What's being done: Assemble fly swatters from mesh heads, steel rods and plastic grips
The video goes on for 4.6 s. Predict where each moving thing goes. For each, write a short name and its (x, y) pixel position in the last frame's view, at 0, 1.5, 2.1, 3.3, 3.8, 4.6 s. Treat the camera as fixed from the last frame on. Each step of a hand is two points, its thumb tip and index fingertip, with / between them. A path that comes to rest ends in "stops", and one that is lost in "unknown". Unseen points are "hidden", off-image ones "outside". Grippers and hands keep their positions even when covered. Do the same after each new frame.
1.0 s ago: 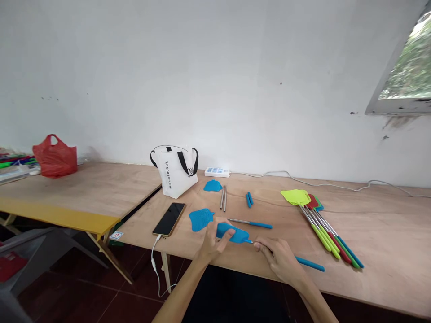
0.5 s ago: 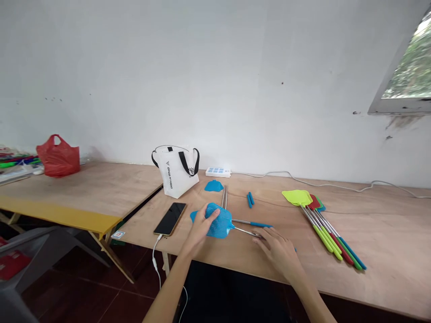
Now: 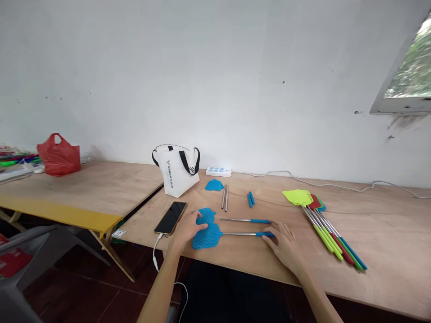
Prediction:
blue mesh swatter head: (205, 216) (224, 224) (227, 229) (213, 214) (215, 214) (216, 216)
steel rod with blue grip: (246, 221) (252, 224) (256, 231) (258, 219) (256, 220) (258, 224)
left hand: (204, 223)/(201, 218) (221, 212)/(221, 208) (225, 218)/(225, 216) (211, 202)/(210, 200) stops
right hand: (264, 235)/(263, 234) (259, 235)/(256, 220) (261, 234)/(261, 232) (267, 228)/(264, 223) stops

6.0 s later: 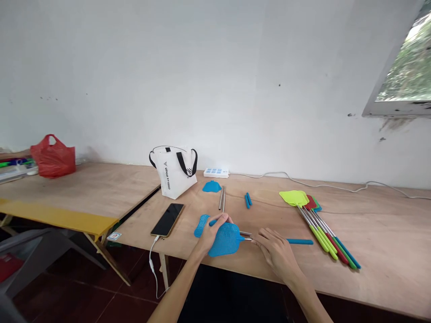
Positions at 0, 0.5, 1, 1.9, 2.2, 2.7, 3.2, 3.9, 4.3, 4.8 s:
blue mesh swatter head: (225, 240) (222, 238) (210, 235) (208, 230) stops
steel rod with blue grip: (277, 240) (273, 241) (259, 242) (249, 235) stops
left hand: (228, 214)/(231, 227) (227, 214)/(229, 226) (214, 213)/(213, 213) (207, 212)/(206, 210) (198, 208)/(206, 211) (202, 215)/(205, 211) (207, 256)/(203, 218) (205, 255)/(200, 218) stops
right hand: (254, 240)/(248, 241) (250, 241)/(244, 242) (253, 244)/(248, 241) (263, 245)/(261, 240) (273, 242)/(270, 238) (282, 253)/(280, 232) (287, 262)/(278, 236) stops

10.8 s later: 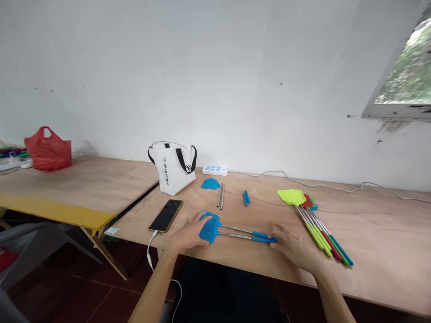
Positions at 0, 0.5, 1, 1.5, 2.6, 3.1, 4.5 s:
blue fly swatter: (234, 236) (234, 236) (234, 236) (234, 236) (234, 236) (234, 236) (236, 220)
blue mesh swatter head: (209, 225) (203, 221) (201, 218) (181, 212) (181, 214) (197, 219) (203, 241)
steel rod with blue grip: (249, 231) (252, 232) (254, 229) (271, 229) (271, 225) (261, 233) (251, 243)
left hand: (209, 246)/(213, 218) (230, 228)/(232, 232) (232, 224)/(232, 227) (218, 219)/(219, 222) (217, 219)/(216, 223) (235, 227)/(232, 232) (229, 219)/(231, 221)
right hand: (271, 242)/(268, 239) (259, 234)/(256, 235) (263, 230)/(261, 230) (292, 229)/(289, 235) (294, 231)/(293, 232) (268, 234)/(272, 242) (256, 229)/(253, 228)

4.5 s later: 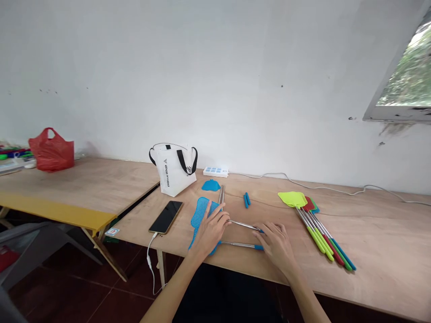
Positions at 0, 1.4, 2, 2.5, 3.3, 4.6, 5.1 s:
blue fly swatter: (236, 223) (242, 225) (238, 232) (235, 230) (240, 224) (235, 234) (234, 233)
left hand: (229, 221)/(231, 223) (214, 219)/(214, 220) (240, 230)/(235, 234) (235, 230)/(232, 233) (217, 221)/(215, 225) (237, 234)/(231, 238) (231, 234)/(229, 233)
right hand: (256, 231)/(253, 230) (296, 237)/(300, 245) (257, 236)/(252, 233) (258, 238)/(256, 236) (291, 232)/(287, 231) (252, 237)/(248, 238) (257, 238)/(253, 236)

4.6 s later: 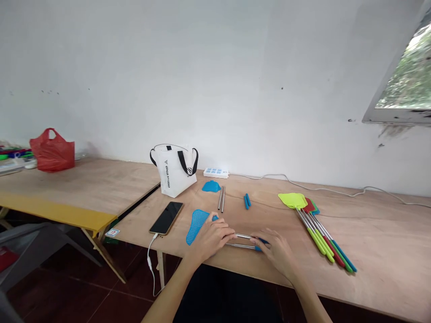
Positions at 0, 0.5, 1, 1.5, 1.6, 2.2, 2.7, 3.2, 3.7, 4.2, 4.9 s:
blue fly swatter: (236, 235) (235, 234) (234, 233) (235, 229) (235, 228) stops
blue mesh swatter head: (205, 245) (205, 245) (206, 247) (212, 239) (212, 239) (213, 226) (212, 228) (209, 232) stops
steel rod with blue grip: (251, 248) (251, 248) (250, 242) (251, 239) (251, 239) (256, 236) (254, 236) stops
left hand: (238, 235)/(232, 239) (232, 235)/(229, 234) (224, 246)/(221, 233) (222, 230)/(223, 228) (221, 228)/(222, 228) (227, 229)/(225, 230) (228, 232)/(230, 226) (203, 214)/(207, 213) (200, 218)/(208, 212) (201, 218)/(209, 212) (201, 215)/(205, 212)
right hand: (252, 238)/(248, 239) (257, 239)/(254, 238) (259, 245)/(258, 244) (260, 239)/(257, 239) (260, 238)/(257, 235) (267, 237)/(268, 238) (268, 240)/(265, 238) (287, 233)/(278, 225) (285, 234)/(281, 230) (285, 235)/(280, 230) (262, 237)/(253, 231)

